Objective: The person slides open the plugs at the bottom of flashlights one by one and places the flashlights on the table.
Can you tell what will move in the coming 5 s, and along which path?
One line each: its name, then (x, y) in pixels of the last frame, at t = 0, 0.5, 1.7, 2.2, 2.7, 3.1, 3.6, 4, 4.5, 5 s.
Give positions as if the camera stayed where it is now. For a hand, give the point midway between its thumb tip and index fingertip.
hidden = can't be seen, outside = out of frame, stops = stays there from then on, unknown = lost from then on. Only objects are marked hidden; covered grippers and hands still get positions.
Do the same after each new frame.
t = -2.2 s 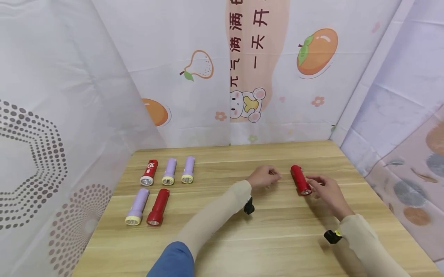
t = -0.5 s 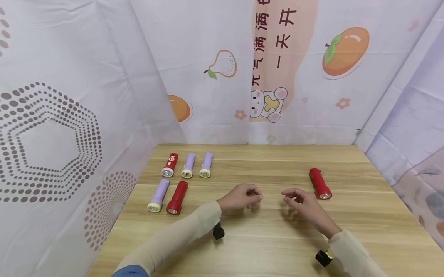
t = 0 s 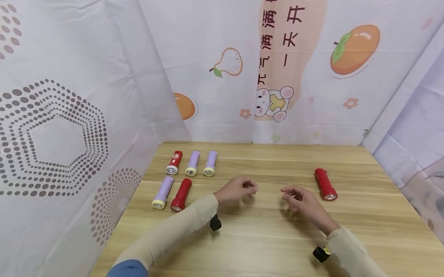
left hand: (256, 191) (243, 176) (213, 152) (208, 150) (208, 149) (208, 149) (207, 150) (206, 151) (208, 151) (209, 153)
right hand: (282, 195) (272, 191) (237, 190) (226, 185) (220, 179) (217, 175) (214, 171) (211, 171) stops

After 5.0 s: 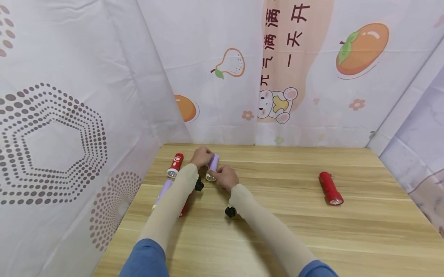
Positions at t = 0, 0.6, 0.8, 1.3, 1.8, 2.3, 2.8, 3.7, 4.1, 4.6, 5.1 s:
purple flashlight with yellow rim: (213, 166) (212, 167) (212, 167) (213, 167) (212, 167) (214, 169) (222, 174) (239, 187) (247, 191) (251, 195) (254, 197)
left hand: (211, 156) (210, 155) (210, 154) (211, 154) (209, 154) (212, 155) (219, 160) (236, 171) (243, 175) (249, 179) (252, 181)
right hand: (210, 177) (209, 177) (209, 177) (210, 177) (210, 177) (211, 179) (220, 185) (237, 198) (246, 202) (252, 206) (254, 208)

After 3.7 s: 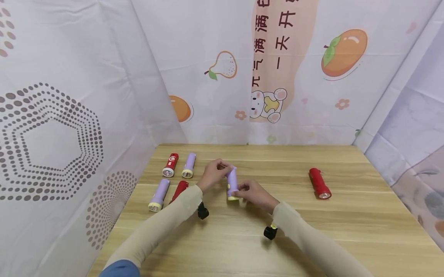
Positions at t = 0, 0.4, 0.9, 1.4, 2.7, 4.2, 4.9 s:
purple flashlight with yellow rim: (232, 183) (240, 187) (244, 190) (247, 192) (247, 194) (250, 206) (250, 206)
left hand: (230, 168) (237, 172) (242, 175) (245, 177) (246, 178) (250, 202) (250, 203)
right hand: (231, 194) (240, 197) (245, 202) (247, 203) (247, 206) (246, 215) (247, 216)

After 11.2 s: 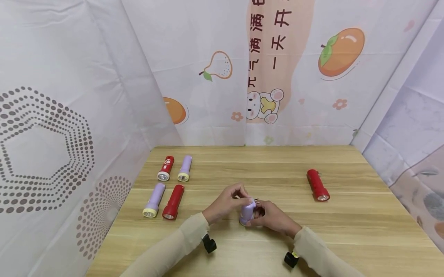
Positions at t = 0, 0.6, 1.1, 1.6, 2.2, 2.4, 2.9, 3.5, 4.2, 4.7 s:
purple flashlight with yellow rim: (247, 211) (247, 211) (247, 211) (247, 209) (249, 204) (250, 202) (254, 199) (260, 196) (269, 192) (275, 190)
left hand: (248, 202) (248, 206) (247, 207) (247, 205) (248, 191) (249, 188) (253, 183) (261, 182) (268, 177) (274, 175)
right hand: (246, 221) (246, 221) (246, 221) (246, 221) (249, 216) (250, 215) (254, 211) (260, 210) (270, 204) (277, 203)

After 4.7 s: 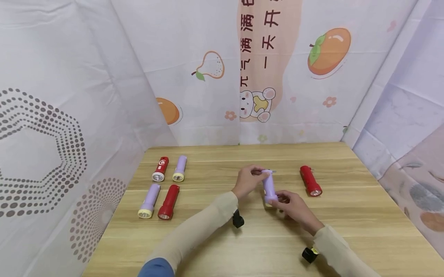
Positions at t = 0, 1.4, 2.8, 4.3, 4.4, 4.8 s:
purple flashlight with yellow rim: (269, 187) (282, 183) (287, 179) stops
left hand: (268, 172) (280, 170) (283, 168) (279, 173) (277, 173) (271, 173)
right hand: (271, 199) (283, 193) (290, 187) (291, 186) (291, 185) (294, 183)

